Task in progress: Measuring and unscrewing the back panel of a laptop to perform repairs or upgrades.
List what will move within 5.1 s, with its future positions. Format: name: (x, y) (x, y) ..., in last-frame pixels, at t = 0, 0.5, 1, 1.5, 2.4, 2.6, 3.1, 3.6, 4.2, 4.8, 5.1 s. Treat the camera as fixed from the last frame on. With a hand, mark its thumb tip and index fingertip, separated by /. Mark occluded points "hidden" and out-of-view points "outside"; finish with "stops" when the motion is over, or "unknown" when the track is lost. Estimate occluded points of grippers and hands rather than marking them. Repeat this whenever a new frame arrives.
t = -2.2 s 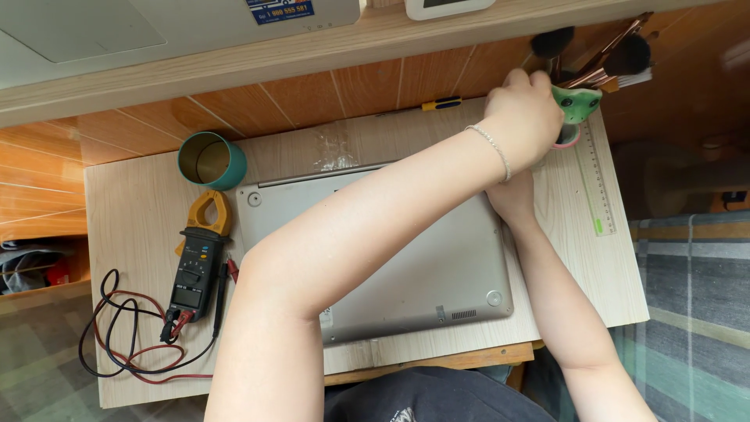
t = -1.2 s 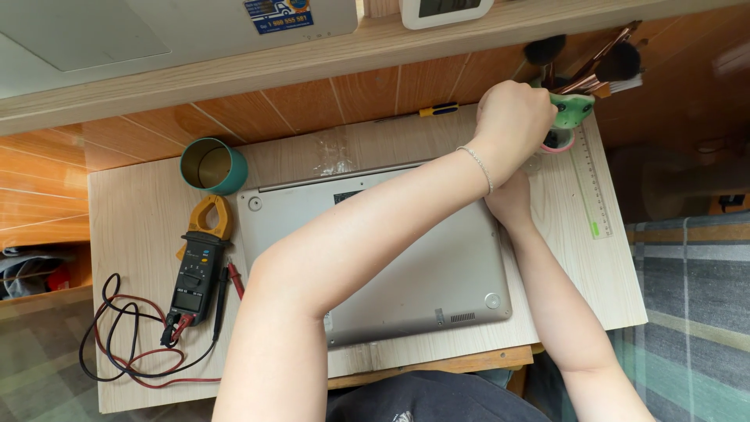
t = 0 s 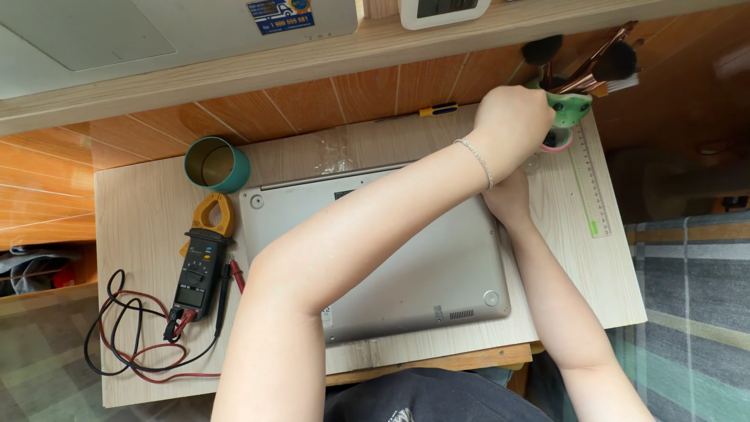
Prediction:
red and yellow screwdriver: hidden hidden hidden hidden hidden hidden (444, 124) (418, 139) (420, 136) (419, 132) (348, 147)
tiny laptop screw: hidden hidden hidden hidden hidden hidden hidden (470, 150) (471, 151) (477, 142) (413, 138)
left hand: (520, 129)/(524, 124) (521, 128)/(519, 132) (515, 123)/(514, 126) (531, 141)/(536, 136) (494, 128)/(495, 130) (476, 124)/(476, 126) (449, 131)/(430, 126) (417, 130)/(413, 132) (416, 127)/(414, 130) (413, 125)/(414, 128) (336, 143)/(341, 144)
right hand: (472, 171)/(481, 156) (469, 172)/(477, 159) (471, 172)/(478, 169) (469, 165)/(484, 140) (469, 169)/(475, 166) (465, 165)/(474, 168) stops

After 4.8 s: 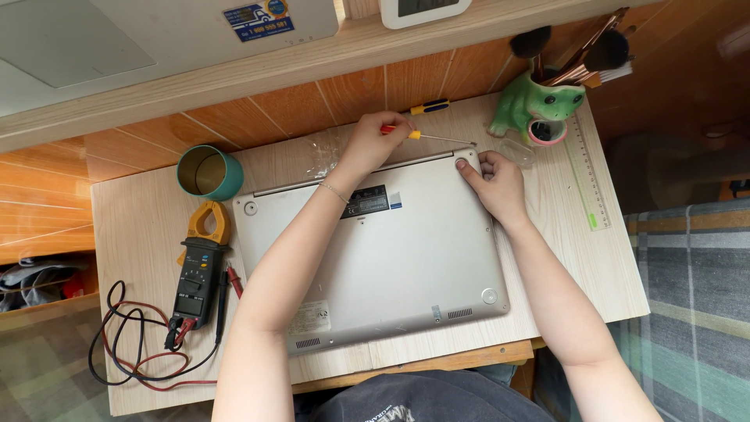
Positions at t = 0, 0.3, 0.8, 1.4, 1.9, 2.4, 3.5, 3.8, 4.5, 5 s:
red and yellow screwdriver: (415, 135) (343, 153) (130, 220) (264, 231) (477, 229) hidden hidden hidden hidden hidden
tiny laptop screw: (473, 143) (408, 142) hidden hidden hidden hidden hidden hidden hidden hidden
left hand: (408, 128)/(410, 130) (331, 149)/(336, 149) (117, 217)/(133, 215) (251, 230)/(252, 224) (457, 231)/(455, 228) (481, 228)/(478, 224) (521, 224)/(525, 216) (513, 206)/(519, 194) (522, 213)/(522, 211) (538, 223)/(535, 225)
right hand: (459, 164)/(471, 165) (461, 162)/(471, 165) (463, 158)/(474, 162) (484, 154)/(482, 157) (457, 172)/(470, 170) stops

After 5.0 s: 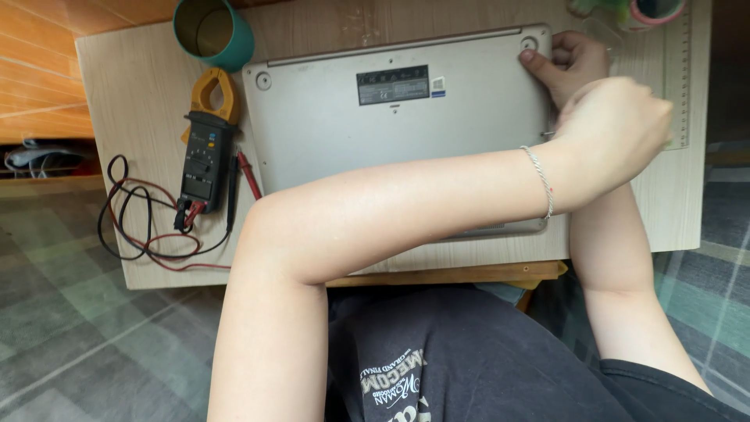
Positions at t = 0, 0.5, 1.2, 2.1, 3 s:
left hand: (618, 130)/(610, 133) (602, 131)/(601, 126) (588, 145)/(584, 142) (576, 120)/(573, 113) (579, 124)/(574, 121)
right hand: (522, 53)/(540, 49) (521, 53)/(555, 40) (520, 62)/(543, 52) (516, 60)/(540, 48) (517, 54)/(537, 53)

